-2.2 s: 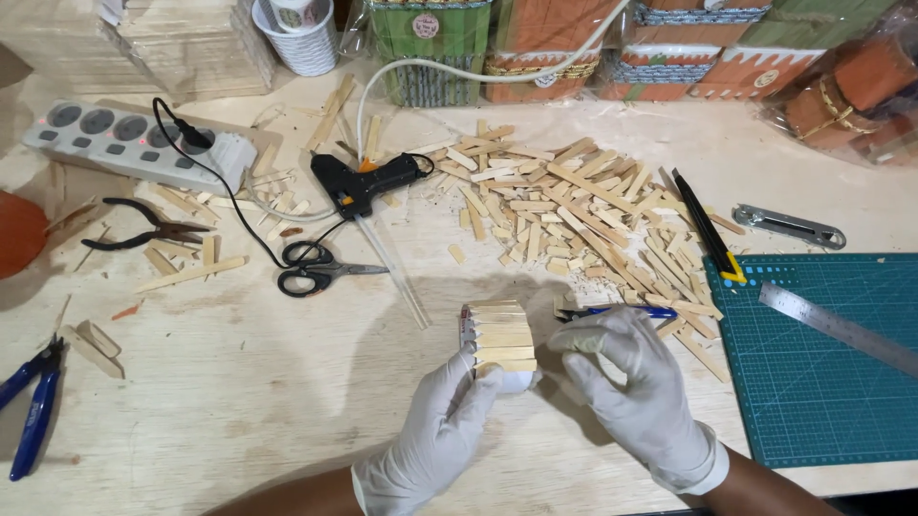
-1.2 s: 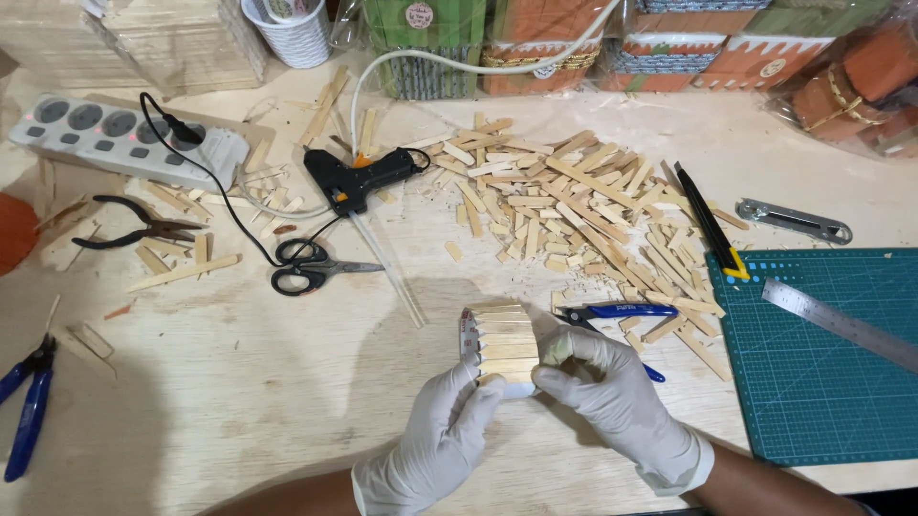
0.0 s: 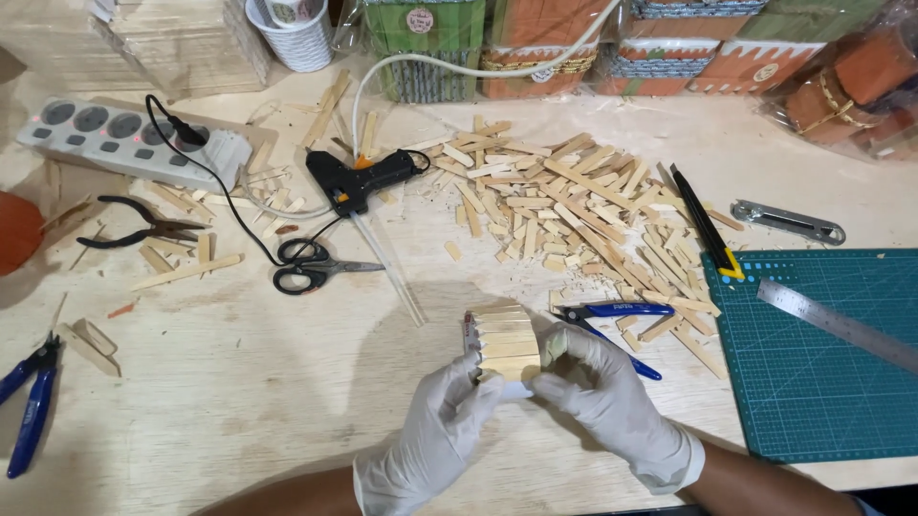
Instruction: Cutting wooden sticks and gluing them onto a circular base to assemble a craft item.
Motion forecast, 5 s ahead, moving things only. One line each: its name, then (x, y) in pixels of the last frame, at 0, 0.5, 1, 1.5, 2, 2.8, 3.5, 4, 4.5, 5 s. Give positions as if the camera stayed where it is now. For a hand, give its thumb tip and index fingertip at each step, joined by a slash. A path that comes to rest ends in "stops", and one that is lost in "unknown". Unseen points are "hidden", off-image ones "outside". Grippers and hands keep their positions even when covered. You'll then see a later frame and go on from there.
tape-core ring partly covered with wooden sticks: (503, 348) (505, 321) (494, 274) (511, 293) (525, 279) (524, 297) (528, 297) (536, 298) stops
left hand: (499, 378)/(497, 393) (503, 361)/(514, 344) (476, 314)/(473, 301) (525, 352)/(500, 316) (517, 322)/(508, 300) (540, 338)/(526, 322) (536, 346)/(517, 331) (527, 346)/(518, 330) (521, 342)/(512, 312) (527, 350)/(516, 345)
right hand: (532, 380)/(541, 374) (530, 362)/(534, 353) (522, 335)/(527, 312) (518, 340)/(536, 331) (536, 328)/(554, 311) (537, 339)/(550, 334) (544, 340)/(561, 347) (551, 352)/(566, 342) (548, 350)/(562, 339) (564, 348)/(576, 310)

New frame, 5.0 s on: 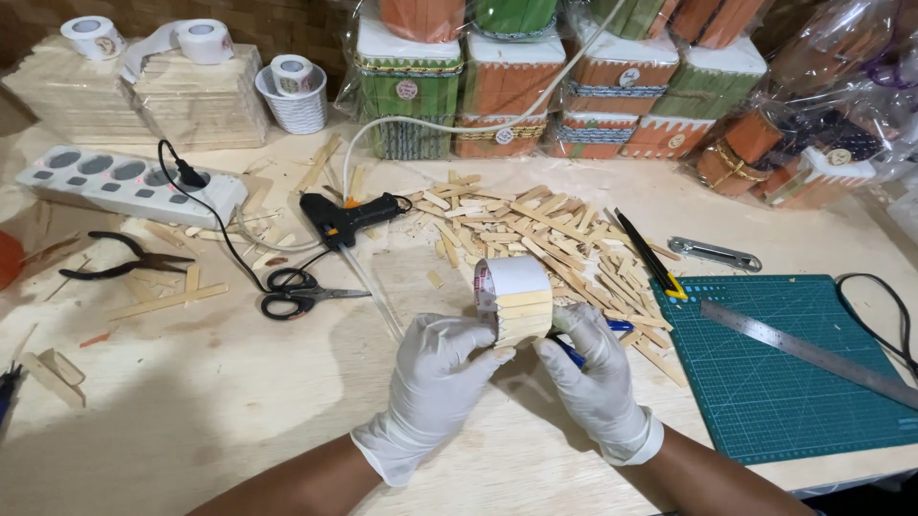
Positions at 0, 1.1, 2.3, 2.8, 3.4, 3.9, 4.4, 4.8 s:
tape-core ring partly covered with wooden sticks: (514, 300) (497, 324) (510, 293) (506, 308) (504, 327) (456, 286) (433, 326) (439, 332)
left hand: (508, 343)/(498, 337) (498, 361)/(493, 322) (498, 342)/(491, 322) (497, 341)/(499, 326) (510, 364)/(509, 353) (468, 318)/(451, 312) (470, 354)/(460, 350) (500, 349)/(456, 350)
right hand: (540, 347)/(548, 308) (572, 303)/(531, 314) (547, 323)/(547, 314) (510, 361)/(522, 349) (509, 378)/(533, 367) (578, 290)/(568, 279) (649, 260)/(632, 241) (652, 253)/(637, 235)

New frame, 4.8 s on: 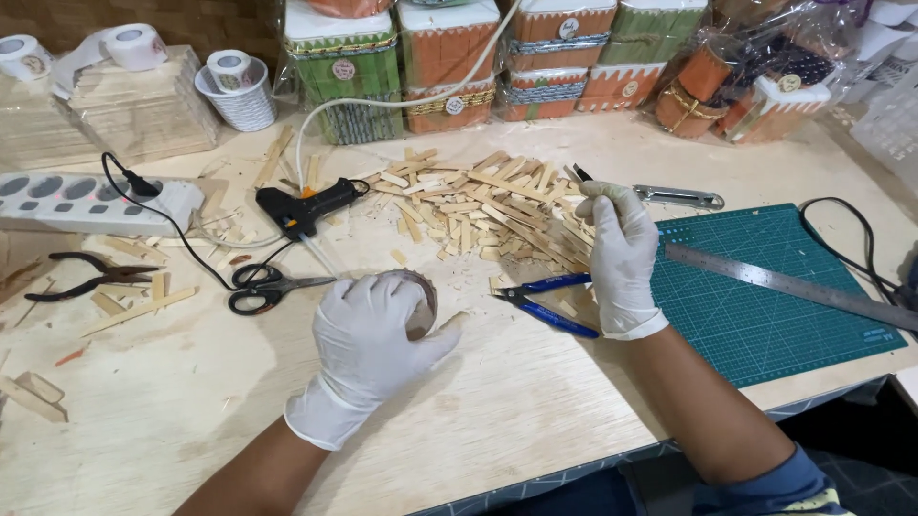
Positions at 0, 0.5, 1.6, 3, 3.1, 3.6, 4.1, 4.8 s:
long wooden popsicle stick: (505, 188) (505, 188) (505, 188) (506, 185) (506, 188) (467, 200) (432, 247) (443, 228)
left hand: (457, 313)/(415, 319) (330, 263)/(342, 235) (372, 294)/(376, 248) (319, 263)/(339, 246) (319, 257)/(340, 237) (343, 243)/(349, 230) (388, 251)/(382, 238) (371, 245)/(369, 233)
right hand: (601, 200)/(584, 184) (505, 218)/(515, 208) (549, 158)/(549, 156) (525, 203)/(534, 189) (536, 207)/(541, 193) (509, 208)/(515, 201) (476, 245)/(480, 231) (483, 225)/(487, 212)

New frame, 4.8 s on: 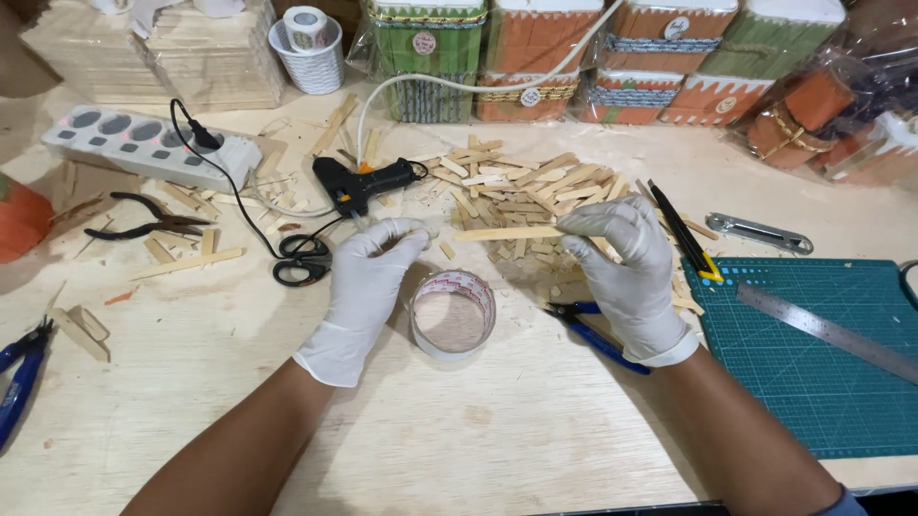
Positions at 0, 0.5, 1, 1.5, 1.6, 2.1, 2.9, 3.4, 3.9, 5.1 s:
tape-core ring partly covered with wooden sticks: (452, 317) (452, 317) (459, 313) (476, 277) (486, 276) (490, 276) (488, 271) (486, 271) (484, 269) (478, 268)
long wooden popsicle stick: (509, 234) (511, 233) (595, 157) (577, 161) (578, 174) (514, 292) (512, 291) (512, 290) (511, 291) (504, 287)
left hand: (427, 237)/(426, 224) (398, 220)/(420, 242) (489, 368)/(455, 329) (497, 308)/(489, 304) (502, 310)/(499, 291) (500, 303)/(507, 268) (492, 299)/(498, 253) (489, 298)/(495, 255) (503, 298)/(510, 259) (481, 287)/(485, 263)
right hand: (552, 237)/(560, 224) (559, 233)/(574, 221) (632, 180)/(632, 159) (612, 187)/(620, 167) (619, 201)/(621, 185) (567, 292)/(559, 300) (566, 294)/(552, 284) (563, 294)/(552, 290) (556, 293)/(550, 281) (564, 284)/(551, 266)

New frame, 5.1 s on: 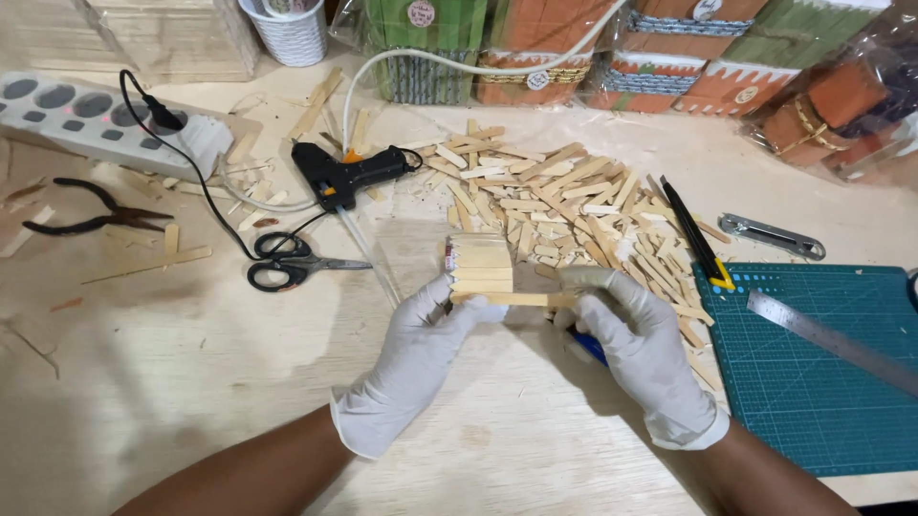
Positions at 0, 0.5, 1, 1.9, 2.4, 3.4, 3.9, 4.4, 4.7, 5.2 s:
tape-core ring partly covered with wooden sticks: (479, 274) (470, 261) (466, 264) (442, 248) (431, 236) (438, 253) stops
blue-handled flush cutters: (584, 341) (584, 341) (592, 343) (577, 376) (497, 310) (509, 317) (512, 318) stops
long wooden popsicle stick: (509, 300) (519, 295) (507, 310) (497, 275) (481, 255) (489, 271) (493, 270) stops
left hand: (484, 298)/(488, 270) (474, 300)/(469, 251) (483, 314)/(491, 287) (452, 290)/(461, 301) (433, 273)/(433, 243) (443, 291)/(447, 248) (444, 290)/(450, 249) (446, 291)/(452, 250) (450, 291)/(451, 248) (452, 293)/(441, 245)
right hand: (578, 302)/(562, 278) (601, 368)/(637, 293) (600, 390)/(644, 326) (541, 412)/(524, 384) (495, 326)/(507, 341) (512, 342)/(510, 323) (512, 339)/(517, 320) (509, 337)/(517, 309) (508, 339)/(515, 308) (505, 335)/(524, 336)

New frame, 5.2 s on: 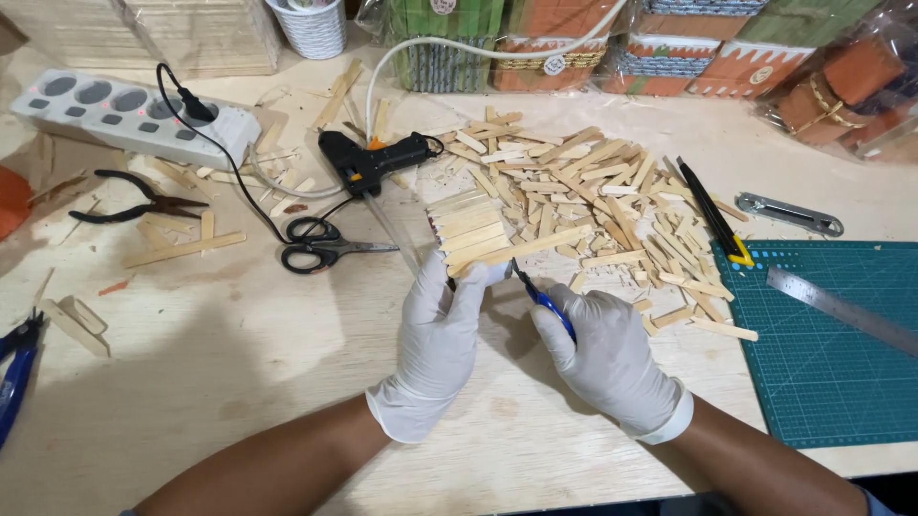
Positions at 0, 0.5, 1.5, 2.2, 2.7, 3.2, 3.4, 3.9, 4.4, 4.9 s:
tape-core ring partly covered with wooden sticks: (468, 236) (461, 232) (481, 263) (522, 373) stops
blue-handled flush cutters: (542, 298) (536, 294) (685, 222) (673, 223) (612, 227) (568, 282) (561, 290) stops
long wooden popsicle stick: (526, 247) (520, 243) (584, 213) (559, 245) (528, 238) (529, 227) (531, 229) (533, 239) stops
left hand: (482, 268)/(470, 223) (475, 262)/(470, 226) (515, 279)/(497, 270) (513, 253)/(500, 215) (501, 258)/(512, 257) (497, 254)/(504, 251) (502, 261)/(509, 255) (503, 264)/(510, 255) (506, 271)/(514, 260) (509, 273)/(516, 260)
right hand: (533, 309)/(550, 312) (525, 308)/(539, 291) (643, 212)/(651, 211) (612, 229)/(620, 225) (582, 244)/(608, 224) (550, 293)/(564, 292) (543, 298)/(561, 291) (548, 297)/(569, 290) (546, 298)/(562, 285) (539, 290)/(534, 282)

